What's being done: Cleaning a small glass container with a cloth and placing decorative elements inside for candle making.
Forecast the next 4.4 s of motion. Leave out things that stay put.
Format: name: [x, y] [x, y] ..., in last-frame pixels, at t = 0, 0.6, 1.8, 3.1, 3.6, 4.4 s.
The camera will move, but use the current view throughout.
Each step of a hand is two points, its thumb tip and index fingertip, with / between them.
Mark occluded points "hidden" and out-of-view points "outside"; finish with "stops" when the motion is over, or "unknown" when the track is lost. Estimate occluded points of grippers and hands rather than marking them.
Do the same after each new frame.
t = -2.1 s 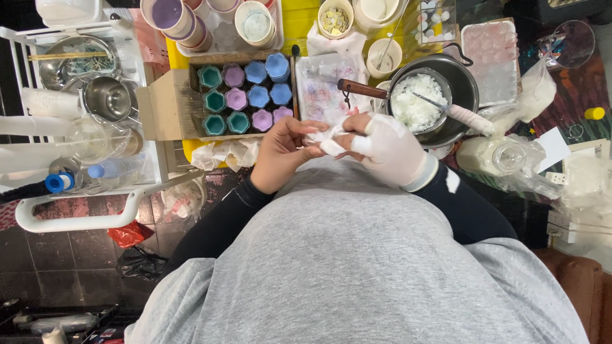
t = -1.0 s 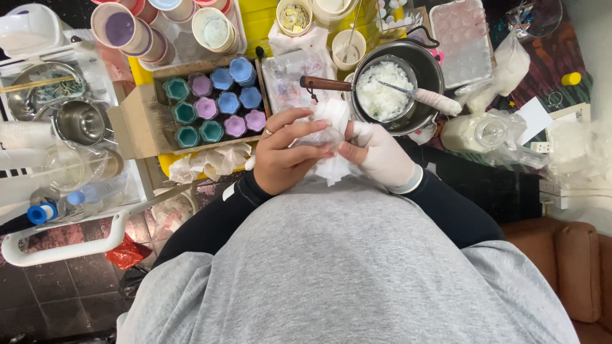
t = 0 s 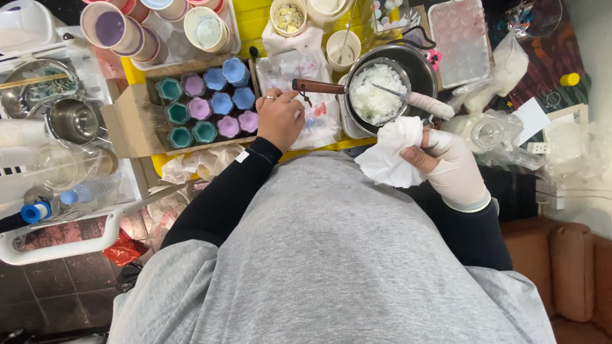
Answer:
white wiping cloth: [392, 155] [384, 148] [310, 139] [294, 150] [303, 148] [300, 151]
small clear glass container: hidden [276, 108] [287, 149] [280, 147] stops
left hand: [301, 115]/[301, 112] [284, 124]/[282, 112] [294, 162]/[276, 142] [289, 168]/[258, 116] [293, 166]/[263, 125] [288, 158]/[268, 125]
right hand: [403, 153]/[395, 141] [395, 146]/[385, 140] [306, 150]/[301, 144] [299, 179]/[287, 142] [302, 158]/[295, 144] [303, 157]/[293, 149]

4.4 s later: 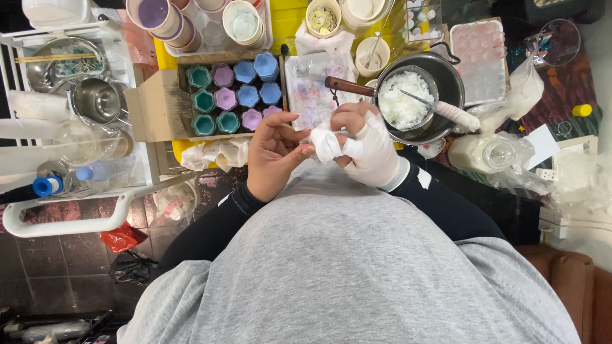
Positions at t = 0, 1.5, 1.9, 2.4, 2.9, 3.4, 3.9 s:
white wiping cloth: [326, 143] [329, 126] [336, 147] [414, 141] [413, 146] [407, 141] [338, 129]
small clear glass container: [306, 140] [314, 143] [304, 140] [294, 102] hidden hidden hidden
small clear glass container: hidden hidden hidden hidden hidden [307, 108] [331, 140]
left hand: [311, 150]/[296, 116] [323, 157]/[315, 147] [315, 154]/[311, 129] [304, 121]/[301, 124] [305, 114]/[315, 112] [312, 120]/[314, 120] [327, 157]/[330, 156]
right hand: [327, 150]/[321, 139] [338, 144]/[327, 145] [329, 149]/[330, 157] [434, 144]/[408, 130] [429, 148]/[408, 144] [417, 139]/[399, 139] [339, 149]/[324, 143]

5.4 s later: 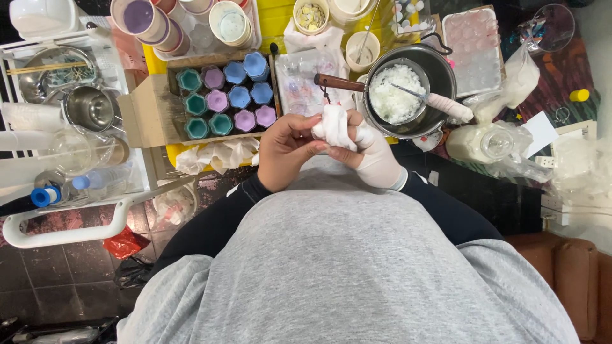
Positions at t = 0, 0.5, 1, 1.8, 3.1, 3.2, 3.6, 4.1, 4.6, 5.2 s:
white wiping cloth: [335, 128] [331, 133] [336, 138] [391, 136] [380, 134] [379, 134] [339, 129] [333, 134] [331, 140] [347, 145]
small clear glass container: [317, 135] [314, 138] [318, 141] [303, 97] hidden hidden hidden hidden hidden hidden
small clear glass container: hidden hidden hidden hidden [296, 121] [296, 122] [307, 129] [316, 141] stops
left hand: [324, 147]/[318, 123] [320, 150]/[318, 128] [325, 152]/[323, 132] [318, 113]/[312, 110] [300, 132]/[304, 135] [300, 132]/[304, 135] [303, 144]/[309, 141] [322, 151]/[314, 147] [326, 152]/[325, 124] [327, 158]/[325, 128]
right hand: [328, 152]/[321, 138] [329, 148]/[330, 139] [346, 151]/[336, 142] [381, 151]/[389, 128] [372, 145]/[374, 126] [371, 145]/[373, 127] [342, 139]/[337, 134] [334, 139]/[322, 142] [332, 153]/[316, 141] [343, 150]/[345, 142]

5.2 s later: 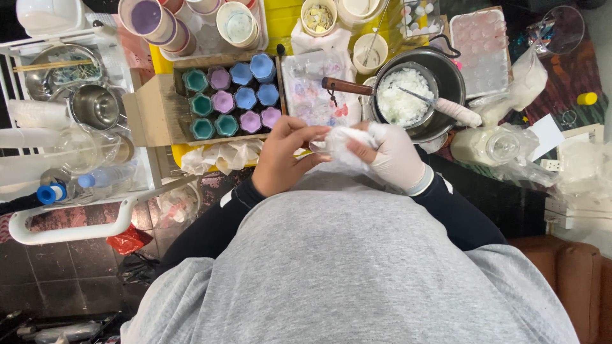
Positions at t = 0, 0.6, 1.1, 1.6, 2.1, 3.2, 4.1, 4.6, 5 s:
white wiping cloth: [348, 146] [326, 132] [338, 149] [333, 151] [329, 141] [379, 137] [419, 155] [407, 149] [328, 138]
small clear glass container: [318, 146] [313, 142] [314, 147] [318, 147] [316, 143] [306, 142] [324, 105] hidden hidden
small clear glass container: hidden hidden hidden hidden hidden hidden hidden [325, 117] [308, 149]
left hand: [328, 159]/[326, 130] [327, 163]/[310, 113] [331, 163]/[314, 137] [326, 162]/[314, 145] [323, 155]/[313, 139] [318, 144]/[316, 130] [327, 129]/[334, 123] [328, 131]/[329, 129] [318, 154]/[302, 145]
right hand: [344, 151]/[346, 144] [334, 156]/[322, 139] [334, 165]/[329, 152] [330, 166]/[326, 157] [338, 152]/[324, 138] [386, 121]/[381, 128] [437, 140]/[420, 143] [420, 132]/[408, 138] [338, 136]/[335, 109]

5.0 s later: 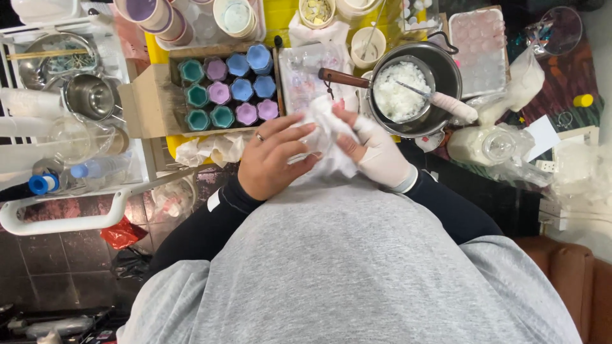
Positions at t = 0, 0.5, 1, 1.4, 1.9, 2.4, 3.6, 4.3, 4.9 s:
white wiping cloth: [328, 137] [337, 160] [319, 127] [327, 137] [330, 144] [338, 142] [337, 119] [411, 132] [358, 141]
small clear glass container: [308, 147] [304, 153] [308, 138] [306, 147] [307, 145] [318, 148] [326, 160] [319, 123] hidden
left hand: [318, 152]/[303, 143] [316, 167]/[300, 147] [317, 158]/[301, 113] [324, 158]/[304, 131] [319, 159]/[311, 136] [322, 162]/[318, 141] [328, 176]/[313, 110] [331, 132]/[327, 125] [325, 147]/[324, 143]
right hand: [338, 135]/[336, 107] [326, 158]/[327, 155] [331, 150]/[315, 136] [336, 148]/[328, 140] [332, 166]/[319, 149] [354, 154]/[337, 155] [350, 147]/[323, 142] [419, 138]/[423, 126] [375, 148]/[383, 137]

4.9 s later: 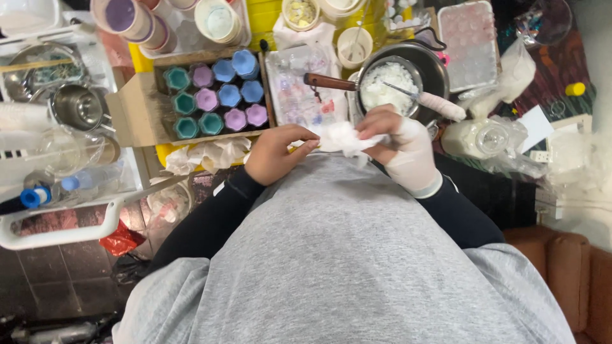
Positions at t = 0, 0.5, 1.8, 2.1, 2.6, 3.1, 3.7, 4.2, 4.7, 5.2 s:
white wiping cloth: [344, 140] [257, 158] [192, 155] [201, 154] [202, 144] stops
left hand: [313, 147]/[312, 143] [243, 172]/[244, 154] [214, 158]/[200, 148] [222, 150]/[219, 149] [286, 130]/[286, 127] [281, 125]/[280, 121] stops
right hand: [362, 147]/[368, 136] [282, 169]/[260, 156] [332, 135]/[323, 127] [374, 132]/[368, 118] outside outside outside outside outside outside

